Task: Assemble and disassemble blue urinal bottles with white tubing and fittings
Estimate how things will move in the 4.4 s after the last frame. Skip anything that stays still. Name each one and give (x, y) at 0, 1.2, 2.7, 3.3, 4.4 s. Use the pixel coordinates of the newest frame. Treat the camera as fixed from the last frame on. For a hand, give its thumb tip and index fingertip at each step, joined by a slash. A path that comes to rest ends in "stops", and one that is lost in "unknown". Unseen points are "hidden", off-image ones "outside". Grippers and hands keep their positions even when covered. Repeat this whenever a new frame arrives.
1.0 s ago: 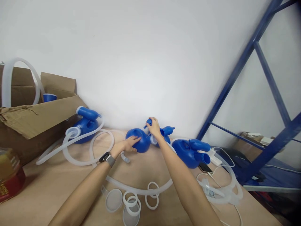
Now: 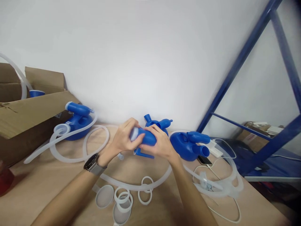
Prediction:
blue cylindrical funnel attachment: (145, 137) (141, 139) (174, 125) (161, 139) (175, 141)
translucent round lid with tab: (134, 134) (130, 138) (119, 128) (148, 202) (148, 207)
white plastic ring: hidden (131, 138) (166, 117) (149, 136) (139, 142)
left hand: (142, 133)/(140, 130) (135, 126)/(132, 131) (128, 131)/(127, 131) (141, 196)/(149, 192) (143, 154)/(134, 154)
right hand: (137, 146)/(141, 130) (134, 144)/(138, 135) (164, 133)/(169, 117) (156, 148)/(155, 131) (169, 151)/(165, 132)

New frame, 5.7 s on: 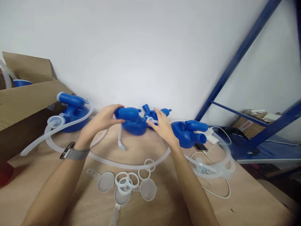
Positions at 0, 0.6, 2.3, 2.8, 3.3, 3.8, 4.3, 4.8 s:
blue urinal bottle: (135, 126) (135, 127) (139, 130) stops
blue cylindrical funnel attachment: (127, 114) (132, 113) (138, 114) stops
long white tube with cap: (134, 167) (134, 167) (136, 173) (136, 172) (135, 171) (139, 172) stops
white plastic ring: (149, 120) (149, 123) hidden hidden hidden (153, 126) (151, 126) (150, 127)
left hand: (127, 121)/(126, 109) (130, 119)/(129, 109) (136, 133)/(137, 120) (139, 134)/(138, 123) (139, 135)/(138, 123) (141, 134)/(138, 124) (140, 138)/(136, 125) (136, 136)/(135, 124)
right hand: (147, 121)/(152, 108) (149, 127)/(147, 119) (147, 121)/(148, 124) unknown

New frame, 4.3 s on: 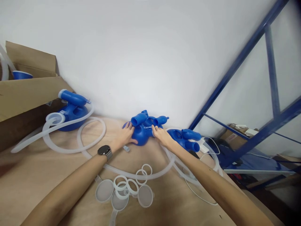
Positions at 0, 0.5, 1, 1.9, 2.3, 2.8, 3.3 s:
blue urinal bottle: (140, 134) (139, 133) (136, 133) (134, 130) (135, 131) stops
long white tube with cap: (139, 177) (139, 176) (143, 200) (131, 206) (131, 206) (131, 206) (133, 193)
white plastic ring: (153, 132) (152, 132) (152, 132) (148, 130) (150, 131) (133, 170) (133, 170)
left hand: (138, 142)/(135, 129) (134, 141)/(134, 128) (135, 134)/(133, 131) (142, 143)/(146, 128) (141, 143)/(146, 128) (118, 133)/(114, 131) unknown
right hand: (159, 136)/(151, 126) (162, 133)/(161, 121) (174, 144)/(185, 134) (145, 132)/(148, 136) (147, 134)/(151, 140) (148, 152)/(148, 152) (169, 153)/(167, 149)

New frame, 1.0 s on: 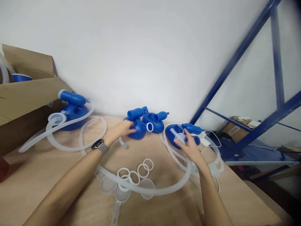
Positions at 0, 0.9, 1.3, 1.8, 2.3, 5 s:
long white tube with cap: (146, 191) (135, 198) (135, 198) (135, 198) (137, 186) (214, 193)
white plastic ring: (150, 127) (148, 126) (150, 127) (135, 164) stops
left hand: (135, 131)/(133, 128) (143, 139)/(146, 124) (141, 139)/(146, 124) (119, 130)/(115, 128) unknown
right hand: (174, 139)/(185, 128) (145, 128)/(148, 132) (147, 130)/(151, 136) (149, 147)/(149, 147) (170, 147)/(168, 144) (238, 130)/(240, 125)

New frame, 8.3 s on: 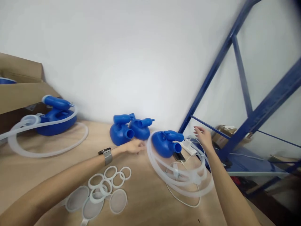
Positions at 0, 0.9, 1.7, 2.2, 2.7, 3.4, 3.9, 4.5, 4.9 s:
blue urinal bottle: (54, 122) (54, 122) (58, 123) (74, 132) (78, 135) (95, 145) (95, 144) (95, 145) (94, 146)
blue cylindrical funnel attachment: (57, 103) (57, 103) (62, 104) (87, 116) (91, 118) (113, 129) (112, 129) stops
long white tube with cap: (42, 124) (42, 124) (54, 126) (62, 139) (68, 139) (83, 152) (83, 152) (82, 154) (81, 155)
translucent round lid with tab: (45, 99) (45, 99) (48, 99) hidden hidden (113, 121) (113, 120) (111, 120) hidden
left hand: (146, 149)/(145, 148) (68, 151)/(67, 151) (47, 119)/(41, 117) (45, 128)/(52, 125) (59, 120)/(56, 125) (49, 113)/(60, 113) (67, 123)/(59, 130) (67, 125)/(55, 134) (64, 127)/(55, 137)
right hand: (193, 124)/(191, 127) (119, 134)/(120, 131) (108, 184)/(106, 152) (111, 155)/(110, 137) (107, 153)/(106, 140) (97, 148)/(105, 135) (99, 147)/(106, 135) (100, 147)/(105, 137) (100, 148)/(104, 136)

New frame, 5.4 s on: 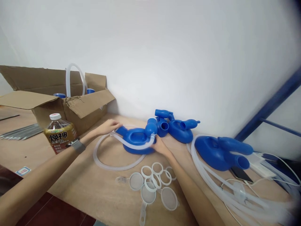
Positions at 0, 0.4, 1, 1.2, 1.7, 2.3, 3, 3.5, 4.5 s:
blue urinal bottle: (138, 140) (133, 136) (130, 140) (129, 140) (130, 141) (129, 139) (129, 137) (131, 141) (131, 139)
blue cylindrical funnel attachment: (151, 127) (148, 126) (143, 124) (140, 123) stops
long white tube with cap: (132, 146) (128, 142) (126, 146) (125, 148) (126, 148) (120, 147) (114, 145) (127, 147) (128, 148)
translucent round lid with tab: hidden hidden (138, 116) (136, 115) (133, 115) (122, 112) (155, 166) (156, 163) (156, 163)
white plastic ring: hidden hidden hidden hidden hidden hidden hidden (135, 117) (130, 107)
left hand: (123, 124)/(115, 130) (118, 124)/(111, 128) (141, 115)/(138, 117) (143, 113)/(136, 117) (140, 112)/(136, 116) (128, 111)/(126, 110) (149, 150)/(147, 149) (139, 112)/(136, 117) (135, 105)/(131, 110)

